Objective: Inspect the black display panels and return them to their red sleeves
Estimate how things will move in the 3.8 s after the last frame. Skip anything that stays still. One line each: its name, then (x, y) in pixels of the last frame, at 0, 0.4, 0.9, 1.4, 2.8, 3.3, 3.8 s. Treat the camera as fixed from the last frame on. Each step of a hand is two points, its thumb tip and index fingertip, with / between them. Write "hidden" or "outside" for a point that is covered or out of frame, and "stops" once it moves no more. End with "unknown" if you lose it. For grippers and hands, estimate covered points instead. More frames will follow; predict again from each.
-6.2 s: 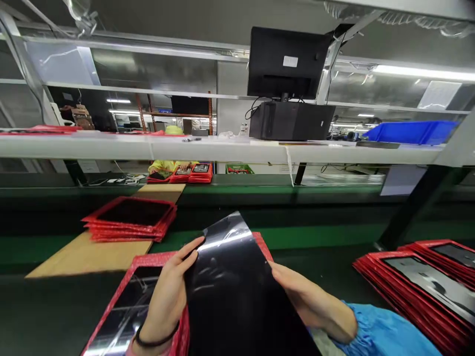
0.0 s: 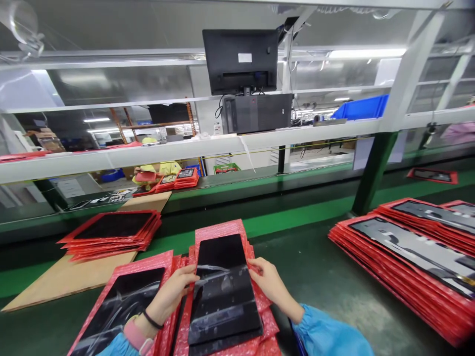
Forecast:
black display panel: (223, 289) (220, 295) (197, 301) (104, 346) (116, 309) stops
red bubble-wrap sleeve: (224, 277) (222, 282) (210, 286) (114, 332) (118, 302) stops
black display panel: hidden hidden hidden (225, 291) (222, 277) (220, 279) (212, 260)
left hand: (199, 270)/(199, 268) (205, 264)/(204, 268) (192, 280)/(191, 263) (92, 330)/(100, 328) (196, 281)/(195, 280) (205, 263)/(205, 253) (192, 253)/(190, 241)
right hand: (246, 266)/(246, 263) (246, 277)/(246, 264) (251, 289)/(245, 273) (268, 258)/(267, 251) unknown

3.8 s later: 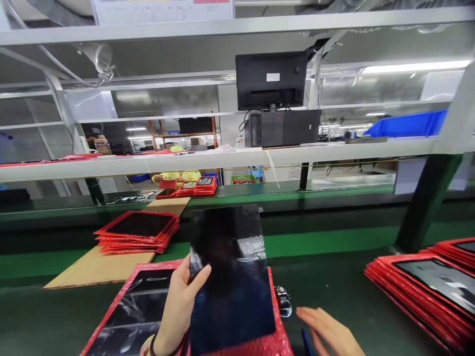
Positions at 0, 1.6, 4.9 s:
black display panel: (230, 277) (259, 266) hidden
left hand: (212, 266)/(210, 252) (220, 278)/(220, 283) unknown
right hand: (311, 331)/(296, 316) (313, 299)/(276, 259) unknown

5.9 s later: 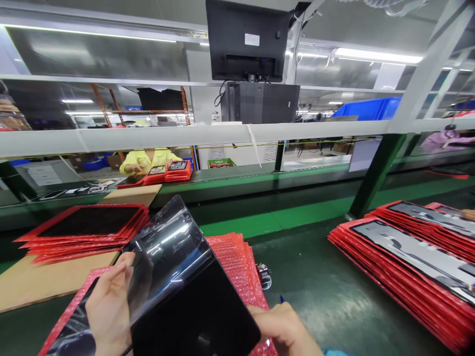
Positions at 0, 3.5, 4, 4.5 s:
black display panel: (189, 295) (234, 291) (240, 289) (230, 303)

